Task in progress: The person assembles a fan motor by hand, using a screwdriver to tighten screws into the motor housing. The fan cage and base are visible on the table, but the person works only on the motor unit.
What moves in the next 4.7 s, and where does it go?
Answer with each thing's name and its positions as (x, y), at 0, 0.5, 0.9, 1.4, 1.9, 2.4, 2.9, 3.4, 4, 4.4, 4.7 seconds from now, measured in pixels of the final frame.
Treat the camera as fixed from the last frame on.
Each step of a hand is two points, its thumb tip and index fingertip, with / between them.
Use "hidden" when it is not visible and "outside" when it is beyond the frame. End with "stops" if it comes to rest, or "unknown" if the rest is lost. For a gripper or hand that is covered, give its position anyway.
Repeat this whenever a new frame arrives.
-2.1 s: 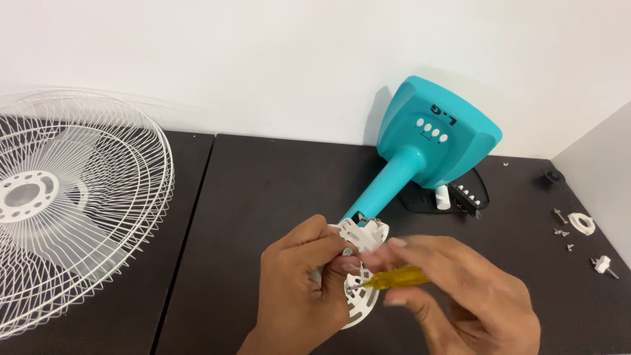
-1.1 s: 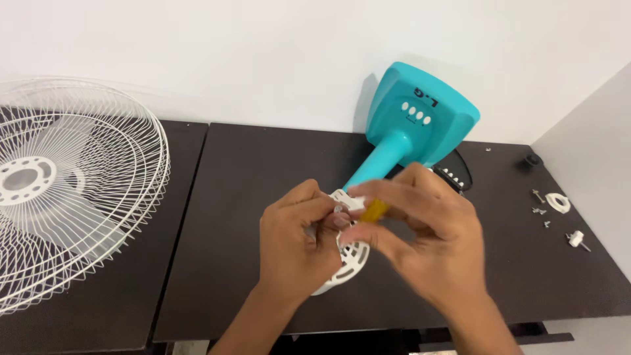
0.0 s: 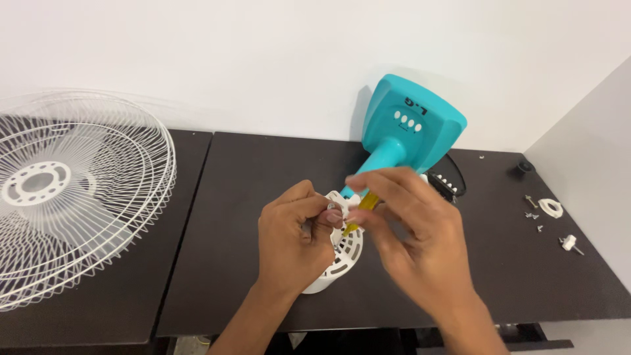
yellow screwdriver: (364, 208) (364, 211) (366, 208) (355, 180) (359, 187) (363, 186) (369, 183) (363, 188) (374, 183) (392, 177) (391, 188)
white fan motor unit: (338, 248) (342, 244) (341, 246) (344, 229) (343, 228) (342, 227) (346, 227) (348, 225) (350, 217) (347, 220) (339, 215)
left hand: (335, 208)/(336, 214) (339, 207)/(340, 216) (333, 199)/(336, 207) (327, 182)/(333, 186) (332, 180)/(337, 188) (331, 182)/(338, 188) (336, 184)/(340, 190) (336, 188)/(341, 191) (343, 187)/(345, 188) (344, 188)/(343, 190) (352, 190)/(337, 172)
right hand: (359, 214)/(356, 185) (360, 217)/(354, 189) (359, 217)/(353, 180) (339, 175)/(347, 152) (366, 181)/(353, 161) (360, 182)/(353, 159) (362, 189)/(360, 146) (343, 196)/(348, 158) (361, 186)/(371, 160) (379, 181)/(400, 146) (372, 185)/(367, 176)

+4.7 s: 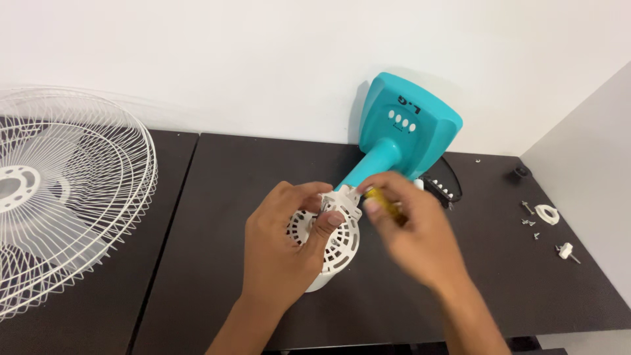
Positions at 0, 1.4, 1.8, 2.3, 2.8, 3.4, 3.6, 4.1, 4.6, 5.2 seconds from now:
yellow screwdriver: (385, 205) (384, 202) (395, 207) (387, 240) (378, 257) (383, 252) (382, 252) (393, 254) (363, 311) (384, 283)
white fan motor unit: (328, 240) (320, 232) (321, 229) (322, 250) (310, 257) (328, 252) (322, 251) (331, 259) (331, 255) (335, 260)
teal fan base: (401, 130) (401, 130) (401, 130) (401, 130) (401, 130) (406, 136) (401, 134) (392, 131) (388, 129) (326, 125)
white power plug: (418, 183) (418, 183) (418, 183) (418, 183) (418, 183) (418, 183) (418, 183) (418, 183) (418, 183) (380, 164)
left hand: (343, 212)/(326, 190) (339, 259)/(285, 191) (356, 279)/(301, 202) (325, 232)/(309, 205) (332, 241)/(339, 223) (350, 179)/(360, 170) (355, 181)/(364, 163) (362, 184)/(355, 166) (361, 186)/(351, 167) (324, 188)/(309, 173)
right hand: (365, 202)/(360, 192) (363, 190)/(360, 192) (375, 193)/(365, 195) (372, 223)/(359, 231) (366, 240)/(352, 244) (361, 245)/(359, 239) (359, 243)/(357, 237) (374, 240)/(368, 235) (295, 303)/(364, 252) (316, 309)/(350, 231)

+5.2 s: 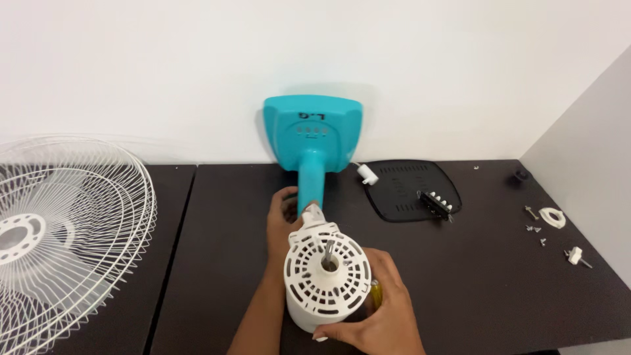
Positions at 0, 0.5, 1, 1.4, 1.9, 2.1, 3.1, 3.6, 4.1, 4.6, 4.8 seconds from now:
yellow screwdriver: (376, 296) (380, 240) (380, 205) (411, 205) (444, 259) (429, 264) (437, 243) (420, 214) (441, 244) (424, 242) (422, 240)
white fan motor unit: (326, 276) (331, 260) (337, 238) (340, 240) (338, 242) (340, 249) (357, 238) (353, 227) (358, 224) (353, 222) (350, 222)
teal fan base: (312, 141) (189, 172) (176, 184) (180, 180) (187, 189) stops
white power plug: (368, 175) (260, 160) (239, 168) stops
left hand: (315, 202)/(300, 188) (258, 212)/(230, 220) (257, 215)/(229, 230) (255, 218)/(233, 229) (345, 228)/(361, 200) (358, 244)/(366, 242) (379, 221)/(375, 230) (380, 211)/(372, 217) (378, 204)/(378, 209) (373, 211)/(377, 211) (372, 207)/(377, 210)
right hand: (310, 327)/(340, 245) (357, 305)/(339, 228) (378, 268)/(340, 205) (382, 230)/(370, 194) (408, 239)/(402, 236) (392, 246)/(385, 238) (414, 218)/(415, 212) (398, 200)/(397, 191) (403, 227)/(401, 221) (387, 230)/(385, 219) (385, 227)/(384, 218)

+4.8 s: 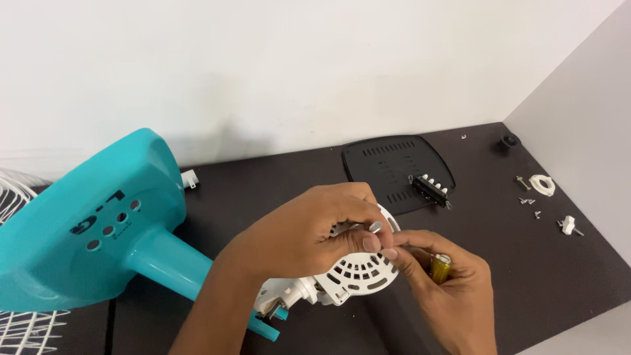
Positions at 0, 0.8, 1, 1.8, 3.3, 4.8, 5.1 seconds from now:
yellow screwdriver: (440, 268) (449, 274) (449, 274) (446, 274) (437, 288) (434, 299) (435, 308)
white fan motor unit: (355, 266) (372, 272) (371, 273) (367, 272) stops
left hand: (385, 247)/(389, 244) (381, 233)/(385, 237) (387, 232)/(386, 233) (396, 225)/(381, 238) (390, 219)/(375, 243) (388, 231)/(375, 250) (388, 231)/(377, 250)
right hand: (390, 251)/(388, 239) (397, 253)/(393, 241) (396, 254)/(393, 241) (395, 255)/(393, 241) (391, 267)/(383, 251) (392, 286)/(382, 265) (398, 289)/(387, 268)

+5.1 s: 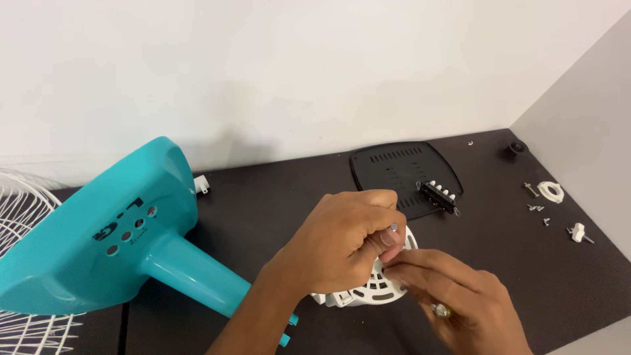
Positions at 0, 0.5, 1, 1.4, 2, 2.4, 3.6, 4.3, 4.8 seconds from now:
yellow screwdriver: (441, 311) (447, 318) (440, 316) (432, 311) (425, 303) (427, 300) (424, 292) (420, 290) (421, 298)
left hand: (394, 234)/(384, 254) (399, 235)/(385, 253) (398, 237)/(386, 255) (397, 235)/(387, 254) (395, 232)/(383, 249) (393, 233)/(382, 250) (386, 225)/(377, 242) stops
right hand: (404, 292)/(393, 271) (415, 291)/(394, 277) (404, 294)/(391, 279) (403, 298)/(390, 274) (393, 290)/(390, 265) (395, 286)/(390, 258) (394, 278)/(386, 253) (397, 285)/(387, 253) (395, 289)/(386, 258)

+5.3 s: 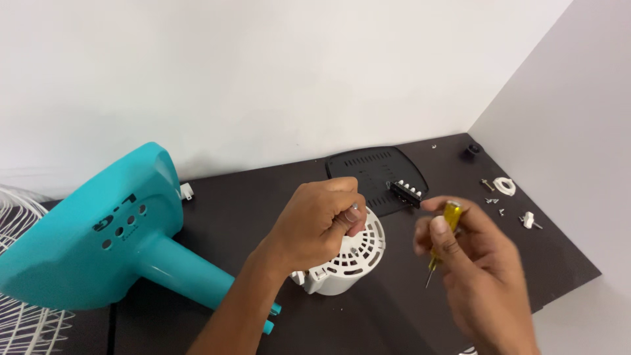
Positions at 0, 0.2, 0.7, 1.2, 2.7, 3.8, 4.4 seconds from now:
yellow screwdriver: (445, 233) (435, 217) (382, 220) (380, 219) (371, 230) stops
white fan motor unit: (345, 256) (346, 261) (342, 268) stops
left hand: (356, 209)/(352, 227) (354, 212)/(352, 228) (350, 221)/(363, 216) (341, 226)/(364, 220) (351, 224)/(365, 223) (347, 226)/(364, 227) (340, 226)/(359, 225)
right hand: (438, 222)/(424, 207) (428, 220)/(434, 192) (364, 226)/(382, 199) (359, 229)/(381, 205) (353, 247)/(361, 199) (375, 237)/(366, 193) (380, 240)/(369, 192)

